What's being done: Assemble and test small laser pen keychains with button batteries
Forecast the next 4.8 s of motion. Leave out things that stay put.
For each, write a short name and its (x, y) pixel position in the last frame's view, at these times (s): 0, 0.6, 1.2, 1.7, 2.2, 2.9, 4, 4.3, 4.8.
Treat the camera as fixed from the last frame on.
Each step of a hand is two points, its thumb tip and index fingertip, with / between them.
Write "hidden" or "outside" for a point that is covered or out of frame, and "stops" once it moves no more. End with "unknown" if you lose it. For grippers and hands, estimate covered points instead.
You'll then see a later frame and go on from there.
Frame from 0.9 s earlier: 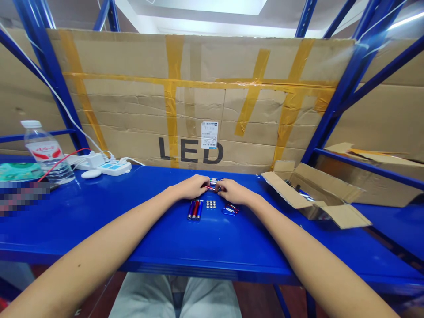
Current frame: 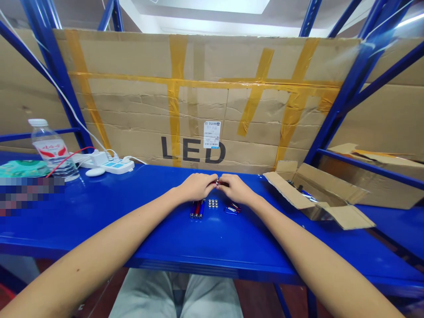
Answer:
red laser pen: (214, 184) (210, 184) (207, 185) (209, 187) (208, 187) (206, 187) (183, 194) (182, 195) (186, 203)
left hand: (216, 186)/(214, 186) (209, 193)/(210, 194) (209, 189)/(210, 190) (214, 195)/(212, 197) (214, 196)/(212, 197) (210, 196)/(210, 196) (185, 191)/(185, 189) (186, 191)/(185, 189) (189, 202)/(187, 197)
right hand: (217, 186)/(216, 190) (224, 188)/(224, 191) (220, 188)/(220, 193) (218, 190)/(218, 196) (220, 186)/(221, 192) (218, 189)/(218, 196) (221, 188)/(223, 193) stops

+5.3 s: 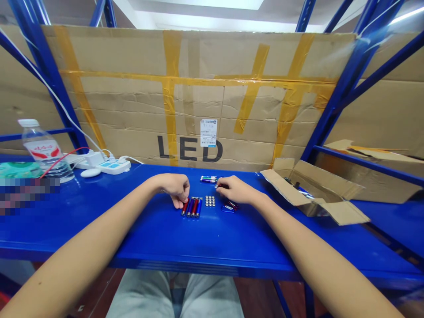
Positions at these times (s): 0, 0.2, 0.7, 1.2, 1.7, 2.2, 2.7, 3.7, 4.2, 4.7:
red carabiner clip: (223, 185) (223, 185) (218, 183) (215, 180) (215, 179) (216, 178) (217, 176) (237, 197) (239, 201) (236, 203)
small silver end cap: (216, 185) (216, 185) (212, 180) (212, 178) (213, 180) (214, 179) (214, 179) hidden hidden (190, 196)
left hand: (188, 205)/(186, 200) (189, 205)/(186, 201) (213, 187)/(217, 183) (211, 183)/(214, 181) (212, 177)/(210, 178) (213, 179)/(212, 181) (212, 183)/(214, 185) (191, 188)/(190, 191) (189, 190)/(190, 192) (188, 194)/(190, 197)
right hand: (217, 189)/(219, 194) (217, 189)/(219, 194) (212, 186)/(215, 191) (214, 186)/(207, 181) (213, 183)/(207, 175) (215, 178)/(212, 178) (214, 178)/(215, 174) (239, 199)/(234, 196) (244, 199)/(239, 200) (242, 198)/(237, 198)

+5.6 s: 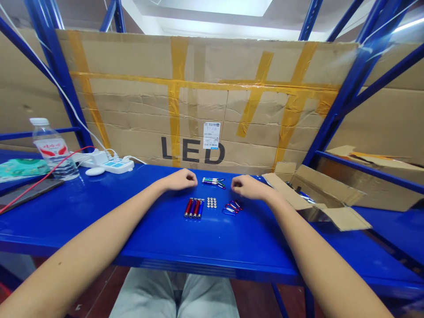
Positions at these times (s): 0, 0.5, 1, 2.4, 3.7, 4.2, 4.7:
left hand: (195, 185)/(196, 188) (211, 185)/(216, 185) (215, 185)/(215, 185) (209, 189)/(210, 191) (210, 191)/(211, 194) (203, 189)/(206, 191) (203, 189)/(205, 191)
right hand: (237, 190)/(234, 191) (228, 188)/(218, 186) (221, 189)/(220, 191) (224, 185)/(226, 192) (219, 193)/(215, 194) (211, 192)/(212, 193) (215, 190)/(213, 192)

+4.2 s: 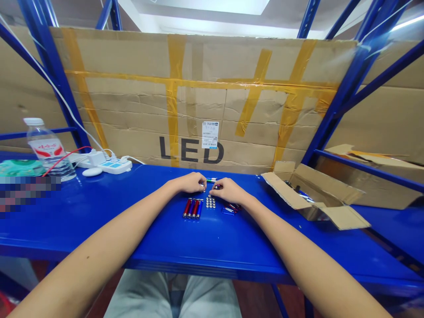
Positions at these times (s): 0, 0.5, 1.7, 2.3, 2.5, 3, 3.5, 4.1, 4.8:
blue laser pen: (201, 183) (201, 182) (206, 184) (207, 185) (207, 185) (190, 183) (176, 195) (178, 206) (182, 210)
blue carabiner clip: (218, 187) (219, 186) (222, 186) (220, 188) (220, 188) (228, 183) (231, 182) (231, 183) (228, 180)
left hand: (202, 189)/(205, 191) (202, 189)/(204, 191) (210, 193)/(211, 192) (210, 195)/(213, 193) (210, 195)/(212, 194) (191, 184)/(193, 184) (183, 190)/(185, 190) (181, 201)/(184, 191) (196, 182)/(193, 179)
right hand: (210, 192)/(211, 193) (214, 190)/(212, 192) (218, 190)/(214, 192) (214, 194)/(213, 197) (214, 194)/(213, 196) (225, 188)/(222, 187) (229, 186)/(227, 186) (229, 187)/(228, 188) (226, 186)/(223, 180)

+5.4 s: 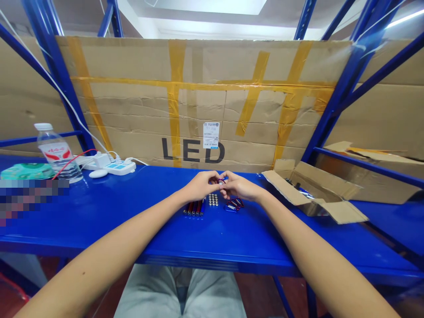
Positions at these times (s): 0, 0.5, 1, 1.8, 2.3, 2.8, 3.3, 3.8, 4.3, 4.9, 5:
blue carabiner clip: (223, 180) (220, 177) (219, 180) (219, 178) (233, 178) (247, 193) (243, 197) (242, 200) stops
small silver end cap: (221, 182) (217, 179) (216, 179) (216, 179) (207, 177) hidden hidden hidden hidden (189, 196) (189, 196)
left hand: (224, 185)/(223, 184) (216, 177)/(222, 177) (217, 179)/(216, 178) (216, 181)/(216, 180) (209, 178)/(210, 177) (196, 183)/(199, 183) (195, 184)/(196, 184) (191, 186)/(192, 187) (181, 192)/(182, 194) (188, 196)/(188, 198) (189, 196)/(188, 198)
right hand: (220, 187)/(221, 179) (217, 181)/(220, 181) (216, 181)/(208, 178) (218, 178)/(213, 176) (231, 181)/(229, 180) (252, 195)/(249, 193) (250, 197)/(244, 198) (248, 198)/(242, 198) (245, 194)/(241, 195) stops

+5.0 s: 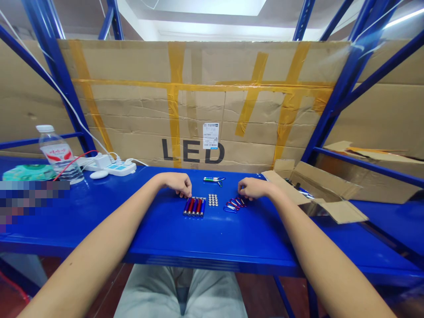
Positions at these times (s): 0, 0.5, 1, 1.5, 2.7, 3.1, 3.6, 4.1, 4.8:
left hand: (189, 197)/(188, 198) (207, 179)/(211, 180) (215, 186)/(216, 185) (216, 179)/(219, 180) (210, 188)/(211, 190) (207, 189)/(209, 190) (209, 187)/(209, 189) (211, 190)/(211, 191) (210, 191)/(212, 191)
right hand: (244, 195)/(240, 196) (232, 184)/(225, 184) (223, 188)/(218, 186) (220, 183)/(220, 181) (221, 188)/(220, 189) (221, 186)/(222, 188) (218, 185)/(217, 187) stops

